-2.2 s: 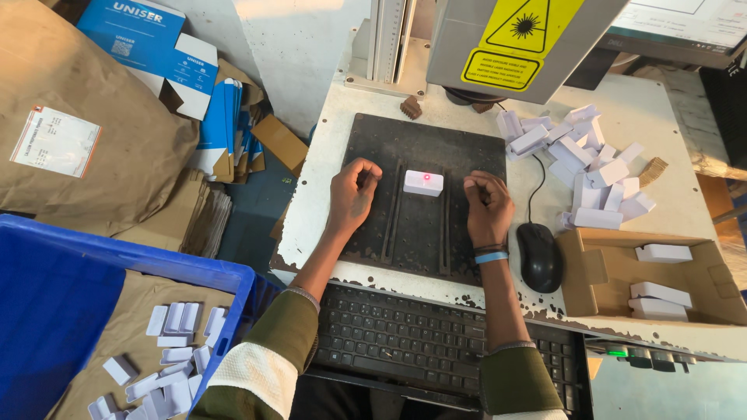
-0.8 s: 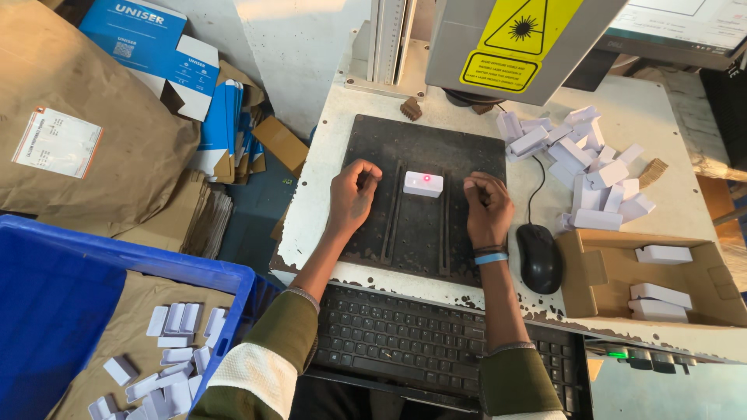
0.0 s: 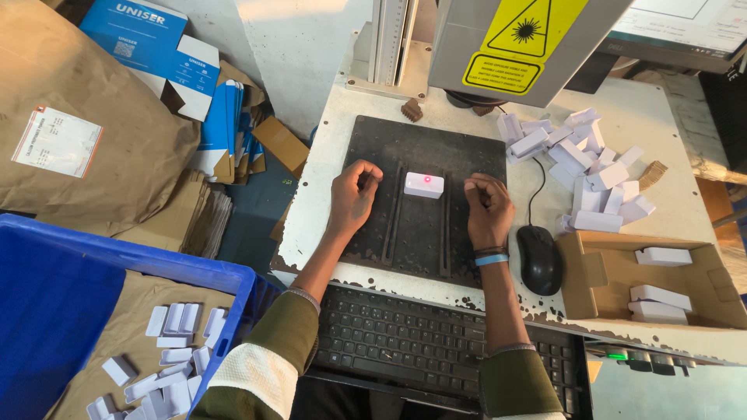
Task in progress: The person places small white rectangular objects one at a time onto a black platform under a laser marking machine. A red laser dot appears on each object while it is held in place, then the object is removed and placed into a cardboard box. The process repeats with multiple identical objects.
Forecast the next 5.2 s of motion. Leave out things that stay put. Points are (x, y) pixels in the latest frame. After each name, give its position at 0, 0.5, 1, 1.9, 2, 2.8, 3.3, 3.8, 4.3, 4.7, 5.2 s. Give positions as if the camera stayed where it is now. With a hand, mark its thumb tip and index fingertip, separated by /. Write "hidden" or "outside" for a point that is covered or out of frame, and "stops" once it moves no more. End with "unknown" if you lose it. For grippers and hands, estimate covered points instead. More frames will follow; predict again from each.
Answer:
small white rectangular plastic casing: (424, 186) (424, 186) (424, 186) (424, 186) (424, 186) (424, 186) (424, 186) (424, 187) (388, 170) (80, 275) hidden
left hand: (377, 175)/(379, 176) (376, 176)/(379, 176) (377, 175)/(380, 176) (377, 175)/(379, 176) (377, 176)/(379, 176) (377, 175)/(379, 177) (382, 175)/(381, 174) (422, 210)/(417, 170) (390, 189)/(374, 160) (101, 268)/(64, 270) (134, 267)/(104, 261)
right hand: (467, 183)/(470, 180) (468, 184)/(470, 180) (467, 184)/(470, 181) (467, 184)/(470, 181) (467, 184)/(470, 181) (467, 184)/(469, 182) (467, 184)/(470, 181) (468, 184)/(470, 182) (467, 184)/(470, 182) (465, 179)/(466, 177) (644, 262)/(666, 252)

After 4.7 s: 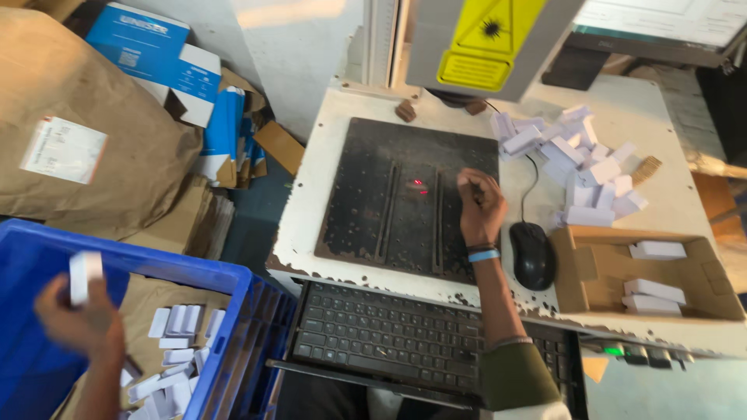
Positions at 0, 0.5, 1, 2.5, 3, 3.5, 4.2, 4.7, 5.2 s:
small white rectangular plastic casing: (655, 289) (655, 289) (637, 277) (416, 184) (415, 187) (422, 184) stops
left hand: (105, 270)/(69, 273) (136, 269)/(108, 264) (336, 167)/(334, 156) (391, 197)/(394, 185) (392, 197)/(394, 186) (391, 198)/(393, 187) (393, 197)/(395, 188) (394, 198)/(397, 189) (397, 202)/(400, 190)
right hand: (460, 178)/(461, 176) (641, 258)/(664, 247) (615, 274)/(655, 247) (423, 197)/(432, 169) (424, 194)/(428, 173) (424, 196)/(434, 170) (422, 197)/(434, 172) (431, 208)/(447, 181) (434, 204)/(447, 183)

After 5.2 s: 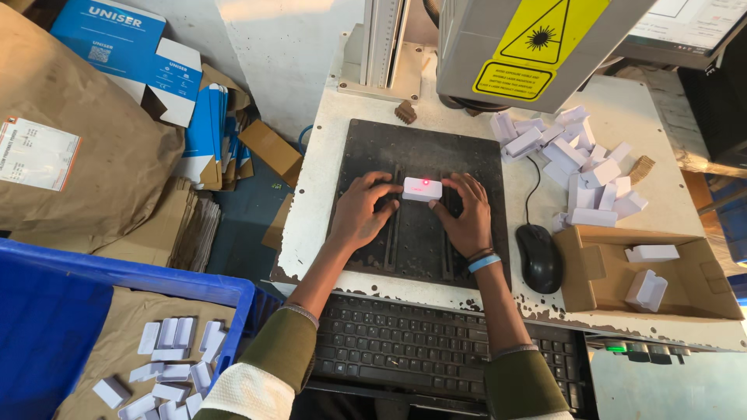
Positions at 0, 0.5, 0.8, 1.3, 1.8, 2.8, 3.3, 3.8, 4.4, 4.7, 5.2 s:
left hand: (396, 204)/(398, 191) (396, 205)/(397, 190) (396, 205)/(396, 190) (396, 204)/(396, 189) (395, 206)/(395, 189) (396, 205)/(395, 190) (391, 198)/(389, 173) (380, 188)/(384, 170) (354, 178)/(348, 155) stops
right hand: (433, 205)/(445, 184) (430, 203)/(443, 182) (430, 203)/(443, 181) (430, 202)/(443, 181) (429, 203)/(441, 182) (429, 202)/(443, 181) (430, 202)/(445, 178) (476, 237)/(484, 228) (473, 365)/(481, 357) (479, 344)/(486, 353) (475, 228)/(473, 223)

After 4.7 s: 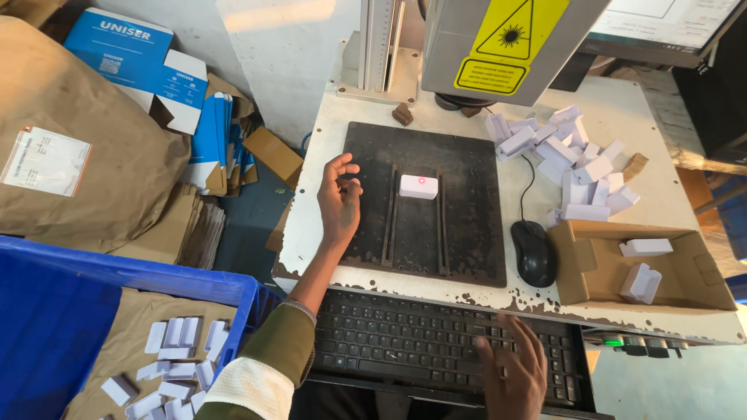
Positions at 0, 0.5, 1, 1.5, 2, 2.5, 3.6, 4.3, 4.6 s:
left hand: (355, 181)/(350, 157) (356, 178)/(352, 155) (359, 178)/(359, 165) (347, 197)/(350, 196) (346, 222)/(347, 218) (341, 223)/(348, 221) (353, 225)/(334, 237) (355, 227)/(335, 239) (356, 231)/(337, 243)
right hand: (478, 341)/(485, 351) (473, 228)/(471, 223) (466, 229)/(464, 225) (464, 228)/(462, 224) (468, 232)/(467, 227) stops

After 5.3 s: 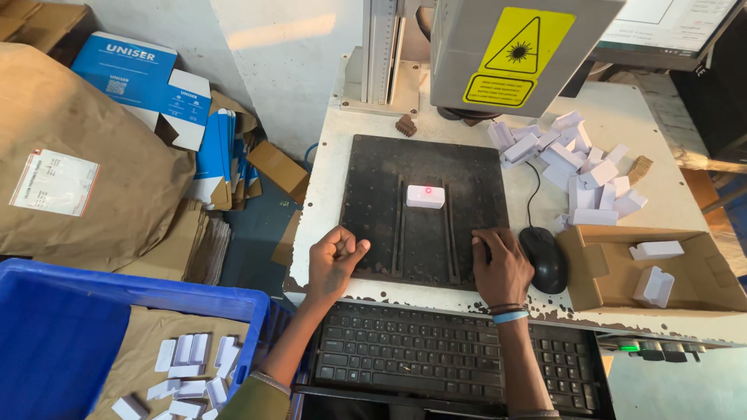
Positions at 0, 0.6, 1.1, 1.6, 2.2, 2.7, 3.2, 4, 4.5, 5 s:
right hand: (477, 239)/(476, 234) (477, 239)/(476, 234) (477, 240)/(476, 234) (476, 239)/(476, 234) (489, 286)/(491, 268) unknown

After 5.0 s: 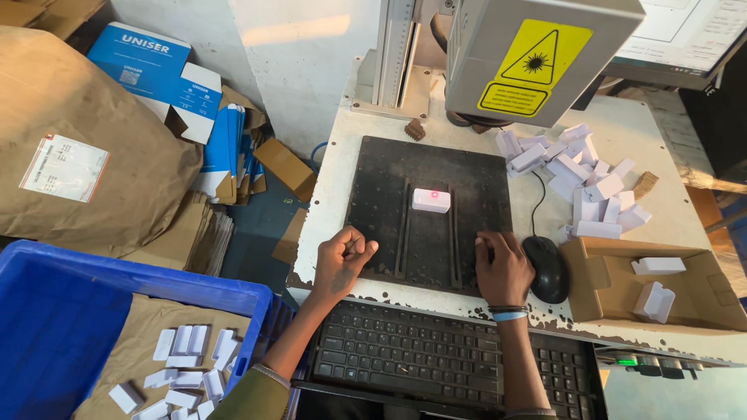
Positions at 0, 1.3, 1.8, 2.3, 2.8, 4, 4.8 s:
small white rectangular plastic casing: (432, 201) (432, 201) (432, 201) (432, 201) (432, 201) (432, 201) (100, 305)
left hand: (375, 244)/(358, 256) (374, 245)/(358, 256) (374, 245)/(356, 256) (374, 245)/(356, 257) (373, 246)/(355, 258) (416, 217)/(410, 183) (113, 303)/(82, 297)
right hand: (480, 240)/(481, 235) (480, 241)/(481, 237) (479, 240)/(481, 237) (480, 241)/(480, 236) (479, 240)/(480, 237) (478, 240)/(479, 236) (501, 259)/(498, 248)

